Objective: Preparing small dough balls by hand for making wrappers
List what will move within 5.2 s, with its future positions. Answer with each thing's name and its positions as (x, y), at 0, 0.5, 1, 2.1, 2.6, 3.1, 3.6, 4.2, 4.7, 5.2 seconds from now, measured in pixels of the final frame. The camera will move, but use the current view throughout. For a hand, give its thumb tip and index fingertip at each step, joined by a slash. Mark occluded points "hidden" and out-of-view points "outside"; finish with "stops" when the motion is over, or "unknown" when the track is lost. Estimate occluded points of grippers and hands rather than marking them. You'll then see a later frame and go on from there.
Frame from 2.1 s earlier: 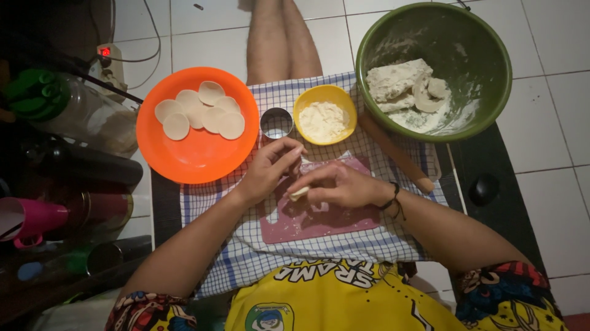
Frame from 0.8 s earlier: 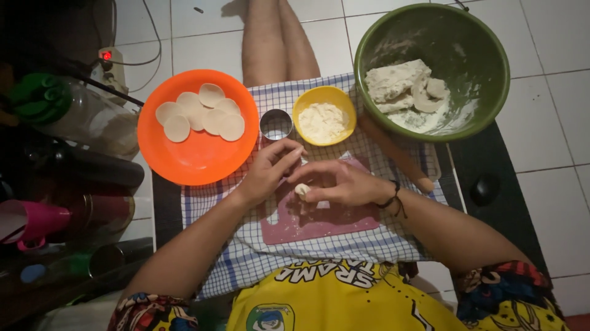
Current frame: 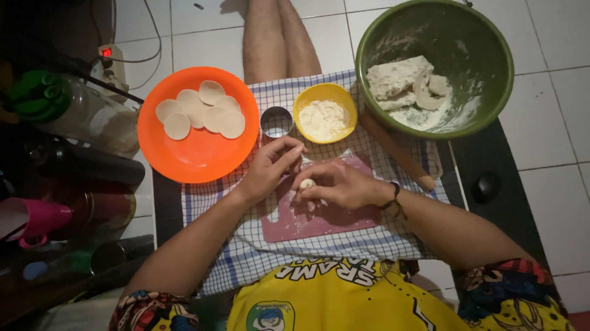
small piece of white dough: (307, 185) (306, 190) (305, 188) (307, 201) (301, 194) (305, 193) (304, 188) (306, 201) (304, 191) (302, 194)
right hand: (303, 191)/(293, 186) (302, 203)/(290, 194) (303, 199)/(294, 193) (305, 199)/(293, 188) (304, 196)/(293, 187) (307, 204)/(300, 194) (309, 190)/(296, 179) (306, 192)/(300, 196) (305, 198)/(293, 191) (303, 194)/(293, 184)

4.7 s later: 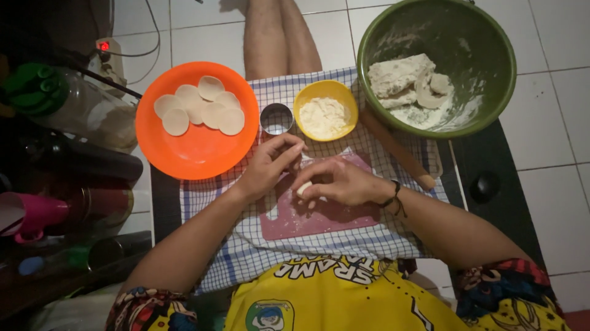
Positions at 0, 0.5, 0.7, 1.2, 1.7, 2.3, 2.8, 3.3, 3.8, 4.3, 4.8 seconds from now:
right hand: (304, 196)/(293, 189) (302, 192)/(292, 182) (305, 191)/(293, 181) (309, 201)/(295, 177) (304, 206)/(296, 194) (305, 202)/(299, 179) (299, 202)/(290, 188) (302, 196)/(292, 184) (302, 197)/(285, 178) (308, 188)/(295, 176) (305, 190)/(296, 182)

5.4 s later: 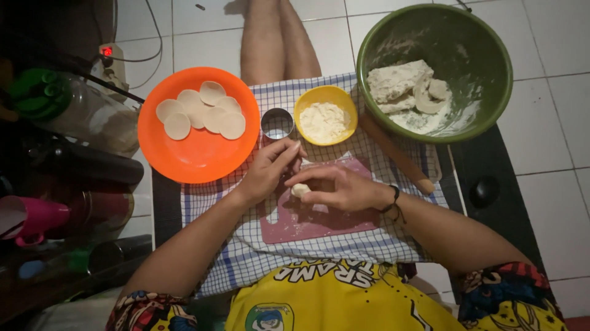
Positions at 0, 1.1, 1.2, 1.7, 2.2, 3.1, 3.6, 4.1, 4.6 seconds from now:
right hand: (306, 201)/(291, 184) (302, 196)/(288, 195) (303, 197)/(288, 193) (298, 193)/(283, 191) (306, 174)/(287, 175) (306, 195)/(286, 177) (304, 195)/(283, 179) (308, 200)/(290, 178) (308, 194)/(291, 193)

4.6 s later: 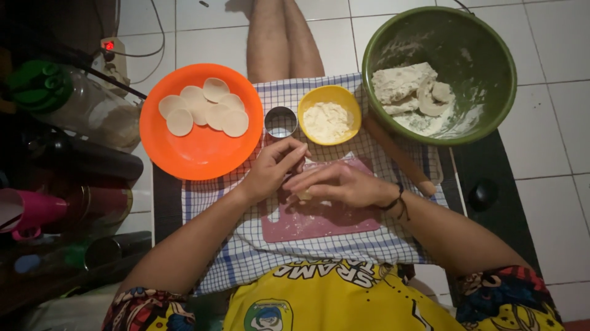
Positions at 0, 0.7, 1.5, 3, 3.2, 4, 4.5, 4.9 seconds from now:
small piece of white dough: (304, 195) (304, 195) (319, 174) (308, 180) (315, 184) hidden hidden hidden
right hand: (309, 192)/(293, 191) (308, 208)/(291, 188) (323, 148)/(303, 176) (305, 186)/(294, 177) (303, 172)/(301, 195) (301, 195)/(298, 199) (305, 185)/(284, 180) (302, 191)/(285, 190)

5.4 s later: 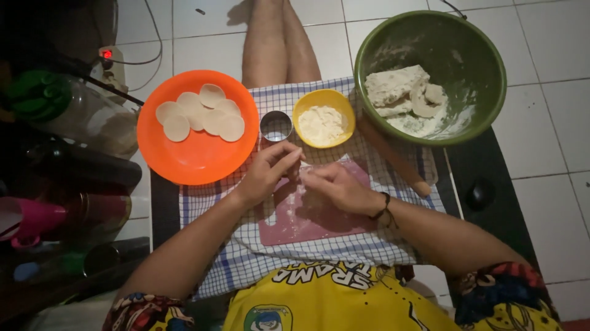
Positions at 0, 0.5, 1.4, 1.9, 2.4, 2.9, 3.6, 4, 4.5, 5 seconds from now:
small piece of white dough: hidden (304, 185) (310, 175) (313, 169) (311, 170) (290, 152) (312, 177) (332, 202) (334, 205) (323, 191)
left hand: (296, 152)/(304, 156) (284, 142)/(300, 152) (283, 141)/(307, 146) (290, 146)/(311, 140) (309, 180)/(311, 157) (286, 144)/(299, 150) (314, 185)/(314, 166) (336, 198)/(335, 197) (337, 200)/(336, 195) (337, 207)/(327, 190)
right hand: (302, 180)/(315, 201) (296, 202)/(289, 187) (325, 159)/(323, 185) (315, 166)/(297, 150) (368, 139)/(306, 134) (375, 130)/(313, 134) (339, 139)/(309, 137) (332, 162)/(298, 162) (333, 156)/(298, 148) (345, 135)/(298, 136)

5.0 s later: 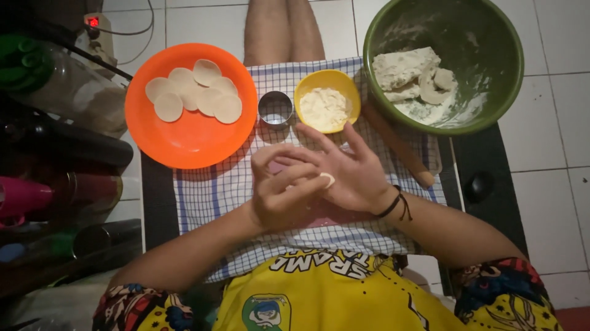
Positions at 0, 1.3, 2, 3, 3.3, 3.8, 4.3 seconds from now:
small piece of white dough: (326, 180) (322, 167) (314, 157) (326, 171) (313, 166) (332, 182) (330, 178)
left hand: (340, 198)/(331, 179) (322, 173)/(321, 163) (315, 164)/(311, 150) (320, 176)/(334, 159) (311, 170)/(312, 155) (330, 188)/(329, 176) (334, 190)/(331, 177)
right hand: (351, 122)/(301, 122) (342, 129)/(294, 134) (365, 116)/(300, 121) (375, 115)/(305, 117) (378, 113)/(311, 117) (362, 123)/(299, 130) (368, 120)/(310, 123)

